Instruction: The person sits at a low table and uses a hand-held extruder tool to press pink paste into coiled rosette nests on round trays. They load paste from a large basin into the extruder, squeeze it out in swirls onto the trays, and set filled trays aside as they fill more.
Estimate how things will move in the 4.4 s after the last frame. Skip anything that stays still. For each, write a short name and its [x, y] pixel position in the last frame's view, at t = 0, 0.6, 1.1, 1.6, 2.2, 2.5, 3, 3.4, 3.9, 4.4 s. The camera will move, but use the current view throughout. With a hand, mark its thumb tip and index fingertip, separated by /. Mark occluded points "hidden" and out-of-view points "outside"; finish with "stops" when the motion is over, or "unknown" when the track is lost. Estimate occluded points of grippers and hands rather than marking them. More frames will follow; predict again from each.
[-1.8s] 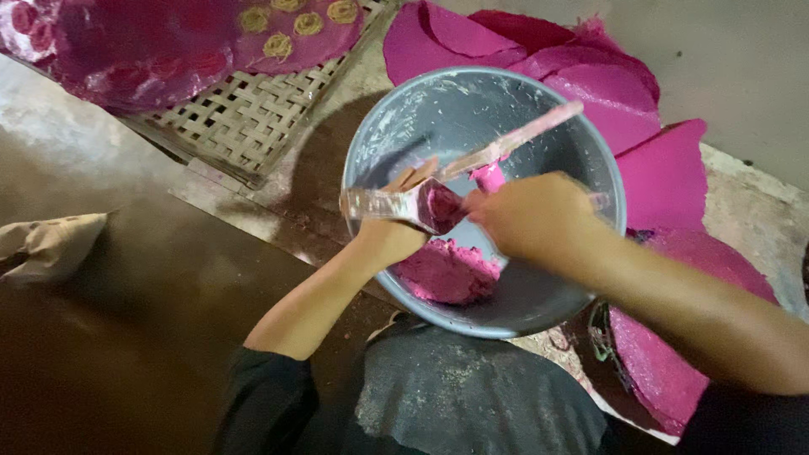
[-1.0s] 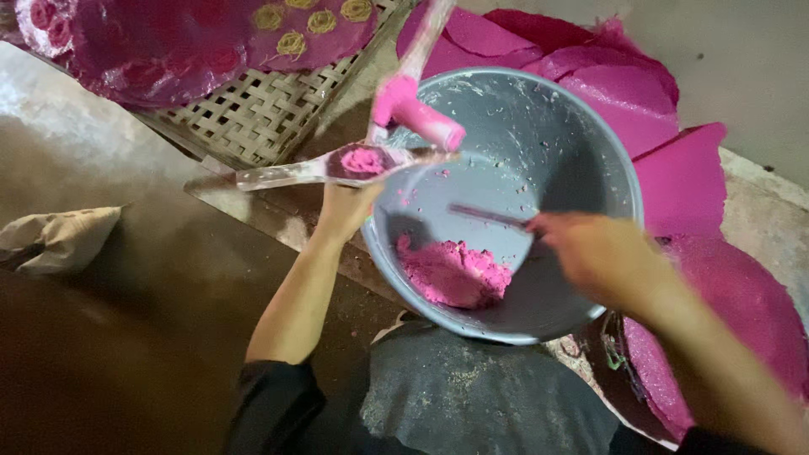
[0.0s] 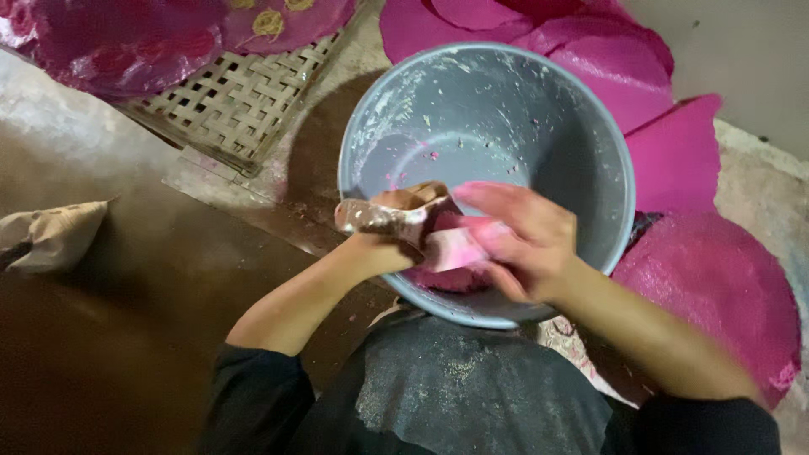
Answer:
extruder barrel half with flat handles: [420, 225] [535, 241] [720, 361] [681, 339] [707, 337] [682, 315] [697, 310] [705, 294] [691, 268] [688, 262]
extruder plunger half with pink-stained handle: [474, 243] [588, 221] [802, 348] [728, 327] [752, 327] [726, 306] [757, 312] [754, 279] [729, 254] [730, 243]
left hand: [443, 228]/[443, 210] [525, 267]/[558, 175] [703, 261]/[742, 243] [632, 230]/[654, 236] [652, 226]/[679, 238] [632, 215]/[666, 238] [644, 295]/[630, 258] [652, 180]/[687, 198] [631, 167]/[658, 184] [627, 157]/[669, 174]
right hand: [473, 251]/[474, 219] [670, 285]/[584, 287] outside/[752, 405] [773, 369]/[719, 397] [783, 361]/[744, 391] [781, 351]/[734, 360] [805, 360]/[736, 368] [783, 309]/[731, 338] [766, 285]/[732, 318] [765, 275]/[740, 303]

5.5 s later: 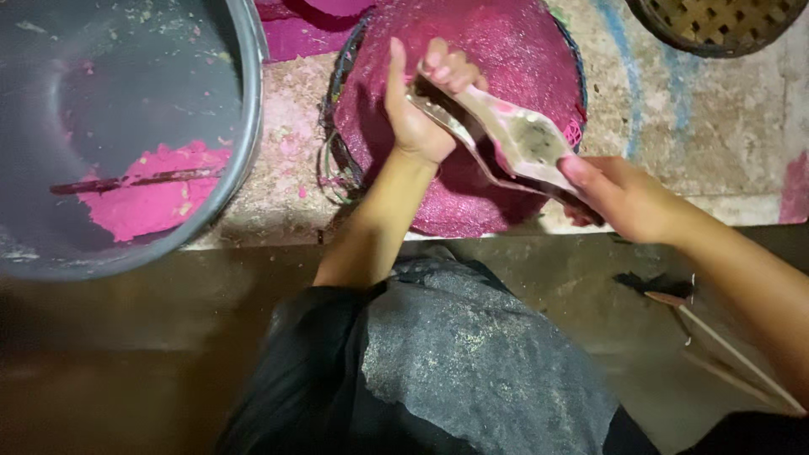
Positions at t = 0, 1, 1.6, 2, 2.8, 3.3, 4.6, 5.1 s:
extruder barrel half with flat handles: [488, 163] [495, 140] [513, 125] [527, 114] [548, 115] [564, 91] [6, 196] outside
extruder plunger half with pink-stained handle: [531, 139] [531, 121] [553, 106] [566, 94] [584, 97] [599, 87] [141, 166] outside
thin wooden spatula stick: [137, 181] [137, 181] [137, 181] [137, 181] [137, 181] [137, 181] hidden [207, 172]
left hand: [387, 37]/[424, 69] [403, 33]/[445, 48] [438, 81]/[452, 67] outside/[480, 23] [477, 1]/[503, 24] [516, 63]/[517, 85] [53, 235]/[80, 210] [21, 180]/[14, 167]
right hand: [569, 163]/[560, 202] [566, 145]/[565, 173] [590, 135]/[570, 169] [600, 121]/[592, 142] [620, 119]/[617, 153] [634, 118]/[619, 147] [190, 120]/[156, 90] [225, 177]/[226, 163]

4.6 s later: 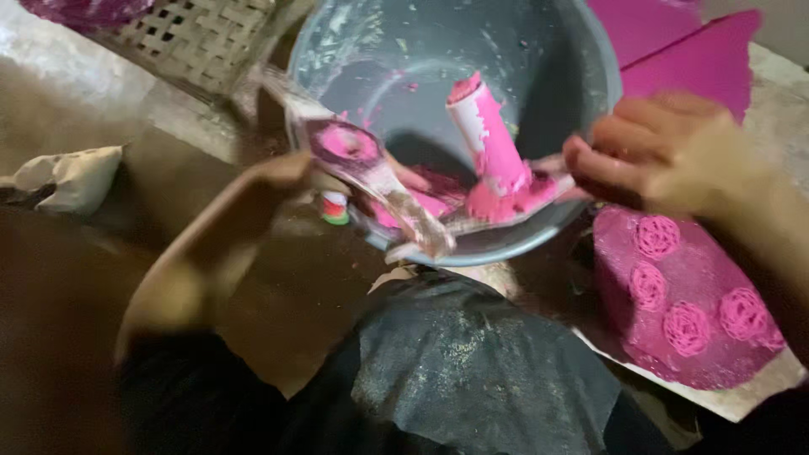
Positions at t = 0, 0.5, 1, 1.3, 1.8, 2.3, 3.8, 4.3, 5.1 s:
extruder barrel half with flat handles: [348, 149] [321, 122] [325, 136] [326, 136] [328, 131] [374, 154] [376, 127] [358, 116] [366, 120]
extruder plunger half with pink-stained handle: [506, 190] [362, 51] [355, 57] [357, 57] [358, 54] [436, 98] [433, 74] [408, 53] [422, 52]
thin wooden spatula stick: hidden [434, 189] [472, 161] [451, 192] [442, 225] [470, 131] [420, 125] [441, 117] [422, 122]
left hand: [356, 189]/[376, 181] [353, 141]/[353, 130] [359, 133]/[347, 116] [363, 131]/[344, 100] [362, 128]/[344, 102] [397, 162]/[389, 106] [398, 145]/[394, 95] [382, 127]/[381, 74] [390, 140]/[376, 68]
right hand: [576, 182]/[578, 156] [444, 199]/[448, 189] [497, 179]/[482, 169] [469, 210]/[465, 205] [453, 252]/[448, 239] [500, 149]/[484, 136] [457, 145]/[432, 121] [503, 156]/[480, 123] [431, 142]/[429, 123]

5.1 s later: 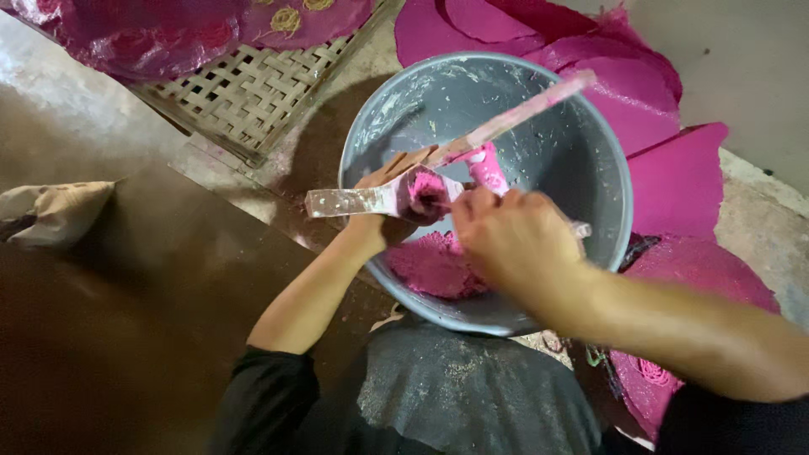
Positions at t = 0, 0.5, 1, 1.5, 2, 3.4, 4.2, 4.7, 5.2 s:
extruder barrel half with flat handles: [418, 195] [393, 172] [360, 173] [384, 149] [417, 164] [463, 222] outside [742, 341] [709, 384]
extruder plunger half with pink-stained handle: [477, 144] [405, 83] [438, 123] [417, 58] [446, 66] [529, 230] outside outside [791, 386]
thin wooden spatula stick: [499, 212] [445, 191] [533, 146] [472, 165] [473, 167] hidden [449, 250] stops
round tray with pink mesh liner: [695, 335] [695, 335] [695, 335] [695, 335] [695, 335] [695, 335] [643, 318] [657, 318] [720, 332]
left hand: [437, 213]/[435, 153] [402, 178]/[387, 134] [377, 204]/[385, 179] [418, 180]/[418, 170] [440, 187]/[424, 133] [496, 270]/[507, 209] [591, 248]/[599, 235] [577, 336]/[558, 296] [703, 273]/[772, 264]
right hand: [491, 224]/[489, 207] [464, 227]/[462, 193] [550, 180]/[541, 136] [477, 187]/[478, 164] [476, 193]/[474, 173] [554, 306]/[508, 244] outside outside/[764, 397] [792, 423]/[711, 420]

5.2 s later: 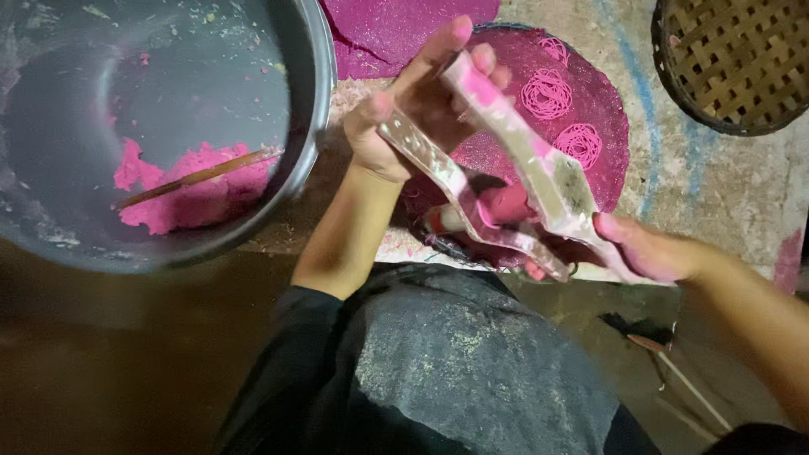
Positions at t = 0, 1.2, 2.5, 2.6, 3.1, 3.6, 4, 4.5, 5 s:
extruder barrel half with flat handles: [483, 215] [477, 177] [559, 147] [548, 139] [549, 141] [559, 127] [576, 103] [503, 119] [489, 107]
extruder plunger half with pink-stained handle: [556, 183] [517, 146] [613, 126] [595, 124] [591, 119] [601, 108] [618, 94] [543, 91] [525, 78]
left hand: [379, 99]/[456, 46] [369, 63]/[402, 64] [497, 7]/[533, 23] [490, 9]/[520, 25] [493, 14]/[516, 24] [503, 21]/[546, 41] [506, 92]/[507, 76] outside/[450, 18] outside/[435, 17]
right hand: [591, 212]/[540, 233] [551, 179]/[551, 217] [651, 159]/[609, 199] [632, 160]/[598, 201] [627, 149]/[599, 199] [634, 140]/[605, 175] [645, 130]/[611, 158] [573, 122]/[562, 162] [555, 108]/[560, 148]

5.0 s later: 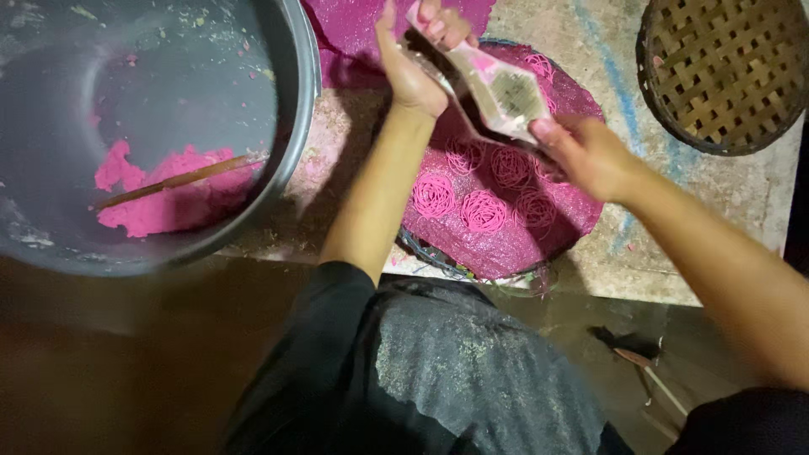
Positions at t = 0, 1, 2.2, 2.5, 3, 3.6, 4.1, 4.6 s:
extruder barrel half with flat handles: [474, 120] [504, 98] [510, 119] [494, 73] [488, 67] [502, 55] [509, 17] [275, 237]
extruder plunger half with pink-stained handle: [509, 92] [541, 78] [547, 92] [530, 48] [521, 41] [538, 31] outside [350, 275]
left hand: [388, 6]/[421, 30] [427, 128]/[437, 112] outside outside outside outside/[482, 2] [438, 66]/[440, 33] [319, 242]/[346, 209]
right hand: [538, 123]/[544, 162] [569, 114]/[547, 132] [593, 113]/[563, 161] [561, 74]/[553, 111] [550, 62]/[547, 94] [564, 57]/[563, 89] [567, 40]/[553, 57] [392, 264]/[394, 177]

